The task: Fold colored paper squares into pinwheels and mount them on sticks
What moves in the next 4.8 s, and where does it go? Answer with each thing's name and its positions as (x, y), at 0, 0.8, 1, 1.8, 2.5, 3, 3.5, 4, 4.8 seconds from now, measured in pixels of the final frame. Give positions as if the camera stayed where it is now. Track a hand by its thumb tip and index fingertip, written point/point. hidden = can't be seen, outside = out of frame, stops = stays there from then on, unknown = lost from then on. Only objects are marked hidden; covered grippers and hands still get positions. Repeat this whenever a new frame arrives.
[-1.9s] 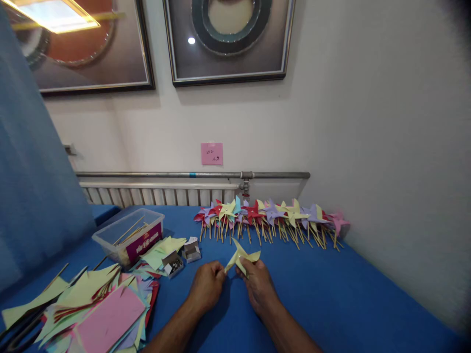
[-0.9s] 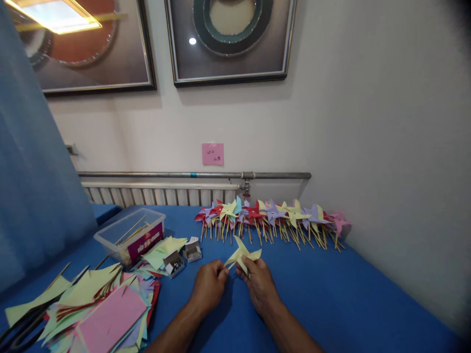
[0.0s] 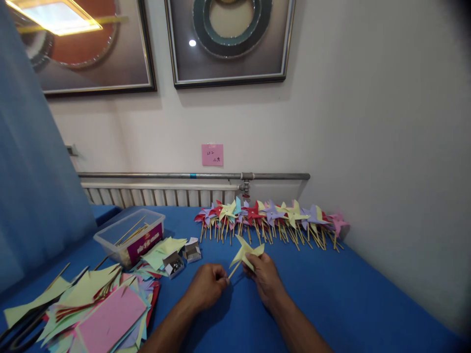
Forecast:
yellow paper pinwheel on a stick: (245, 252) (245, 248) (239, 241) (215, 226) (216, 225) (217, 225) (224, 223) (262, 209) (259, 208)
left hand: (226, 280)/(226, 284) (225, 279)/(225, 284) (226, 273)/(223, 277) (220, 260)/(217, 265) (222, 262)/(217, 268) (220, 264)/(218, 272) (222, 265)/(221, 276) (224, 273)/(223, 280) (224, 276)/(224, 281)
right hand: (244, 251)/(247, 251) (245, 247)/(248, 249) (252, 242)/(251, 246) (222, 281)/(222, 287) (224, 278)/(222, 283) (225, 276)/(223, 281) (230, 271)/(229, 276) (269, 245)/(267, 251) (265, 241)/(266, 246)

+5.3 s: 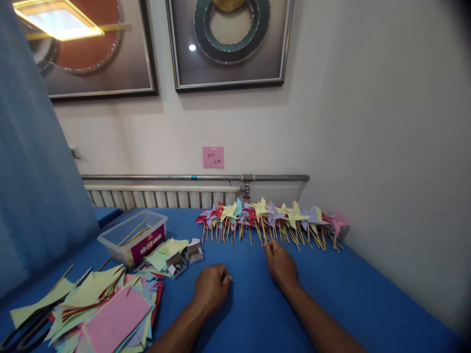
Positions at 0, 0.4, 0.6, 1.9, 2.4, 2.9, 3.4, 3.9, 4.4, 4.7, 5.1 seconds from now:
pink paper square: (117, 319) (117, 319) (117, 319) (111, 301) (222, 256) (234, 270) (234, 274) (235, 276) (236, 278) (239, 275) (233, 276)
left hand: (226, 276)/(227, 282) (225, 277)/(226, 281) (226, 277)/(227, 280) (109, 299)/(112, 297) (216, 246)/(210, 252) (227, 260)/(222, 264) (226, 260)/(221, 264) (221, 266)/(228, 269) (223, 266)/(230, 273) (225, 274)/(233, 272) (230, 270)/(226, 274)
right hand: (266, 242)/(265, 248) (209, 330)/(207, 334) (208, 328)/(210, 334) (215, 297)/(219, 311) (244, 260)/(225, 264) (235, 262)/(230, 260) (234, 264)/(227, 264) (235, 263)/(229, 268) (232, 266)/(229, 269) (235, 267)/(234, 268) (232, 268)/(230, 268)

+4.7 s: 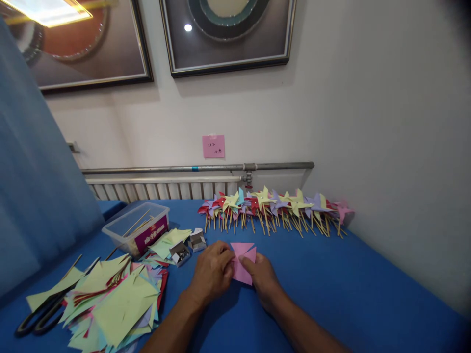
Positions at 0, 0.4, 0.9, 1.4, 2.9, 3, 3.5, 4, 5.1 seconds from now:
pink paper square: (242, 263) (236, 263) (235, 266) (234, 267) (225, 251) (225, 250) (231, 254) (232, 254) (234, 259)
left hand: (229, 261)/(237, 260) (233, 258)/(229, 262) (234, 259)/(227, 264) (232, 263)/(226, 264) (227, 250)/(223, 251) (229, 252)/(225, 253) (234, 255)/(230, 257) (236, 255)/(229, 260) (235, 257)/(229, 264)
right hand: (238, 254)/(237, 256) (236, 256)/(233, 256) (233, 258)/(231, 256) (231, 260)/(229, 257) (232, 266)/(226, 265) (232, 263)/(228, 264) (236, 260)/(238, 268) (238, 263)/(240, 270) (248, 243)/(243, 244)

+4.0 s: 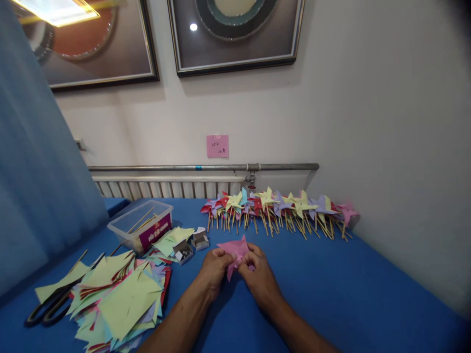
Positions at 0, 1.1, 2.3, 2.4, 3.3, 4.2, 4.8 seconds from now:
pink paper square: (235, 254) (237, 258) (233, 260) (234, 260) (236, 255) (238, 268) (240, 269)
left hand: (239, 254)/(232, 260) (238, 257)/(232, 263) (238, 257)/(233, 257) (239, 258)/(235, 258) (242, 258)/(230, 261) (238, 267)/(231, 267) (241, 262)/(234, 268)
right hand: (241, 262)/(243, 269) (251, 243)/(246, 244) (239, 255)/(235, 266) (240, 258)/(237, 267) (241, 258)/(242, 264) (238, 260)/(242, 264) (242, 265)/(246, 268)

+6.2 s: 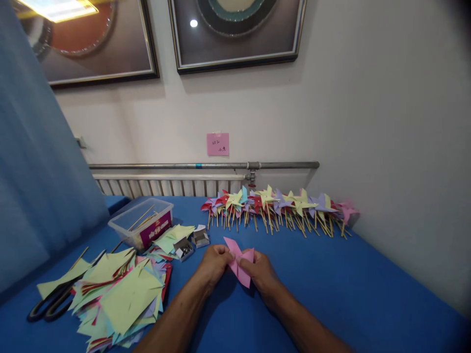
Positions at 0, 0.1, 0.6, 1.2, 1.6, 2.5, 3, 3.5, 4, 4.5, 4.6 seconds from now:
left hand: (238, 254)/(229, 260) (238, 255)/(229, 260) (239, 257)/(229, 260) (243, 253)/(232, 261) (244, 253)/(235, 255) (235, 259)/(235, 254) (238, 257)/(235, 253) (241, 254)/(235, 255) (244, 257)/(237, 257) stops
right hand: (237, 257)/(238, 259) (237, 257)/(238, 259) (236, 254)/(240, 260) (238, 249)/(242, 258) (239, 251)/(243, 258) (240, 249)/(243, 261) (238, 251)/(241, 261) (239, 248)/(241, 259) (243, 243)/(244, 256) (238, 251)/(243, 257) (238, 252)/(243, 257)

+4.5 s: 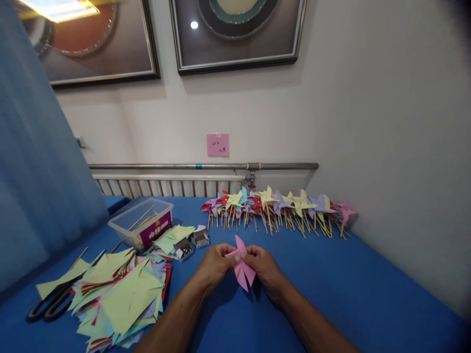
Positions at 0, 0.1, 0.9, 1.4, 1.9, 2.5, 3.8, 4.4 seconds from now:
pink paper square: (242, 263) (242, 263) (241, 265) (240, 269) (242, 273) (239, 264) (237, 259) (239, 257)
left hand: (248, 258)/(239, 258) (248, 259)/(240, 257) (242, 256)/(237, 254) (235, 252)/(232, 251) (239, 266)/(234, 267) (233, 261)/(230, 261) (236, 257)/(231, 259) (240, 255)/(235, 261)
right hand: (239, 251)/(243, 257) (238, 252)/(243, 257) (238, 256)/(244, 259) (239, 261)/(243, 262) (239, 266)/(240, 259) (244, 249)/(241, 242) (238, 251)/(240, 258) (240, 253)/(241, 247)

